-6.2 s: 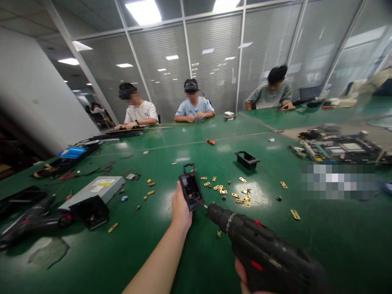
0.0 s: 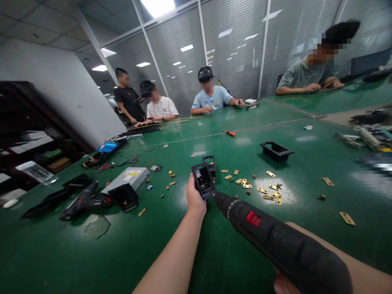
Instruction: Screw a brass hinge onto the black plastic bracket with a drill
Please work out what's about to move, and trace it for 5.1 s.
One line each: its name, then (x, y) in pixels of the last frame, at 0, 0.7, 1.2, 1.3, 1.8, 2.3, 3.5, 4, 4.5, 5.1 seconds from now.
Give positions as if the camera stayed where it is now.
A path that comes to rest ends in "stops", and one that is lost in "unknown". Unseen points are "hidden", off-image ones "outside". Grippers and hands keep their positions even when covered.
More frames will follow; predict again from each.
black cordless drill with red switch: hidden (275, 239) (274, 238) (274, 238) (274, 237) (272, 235) (260, 226) hidden hidden (261, 232)

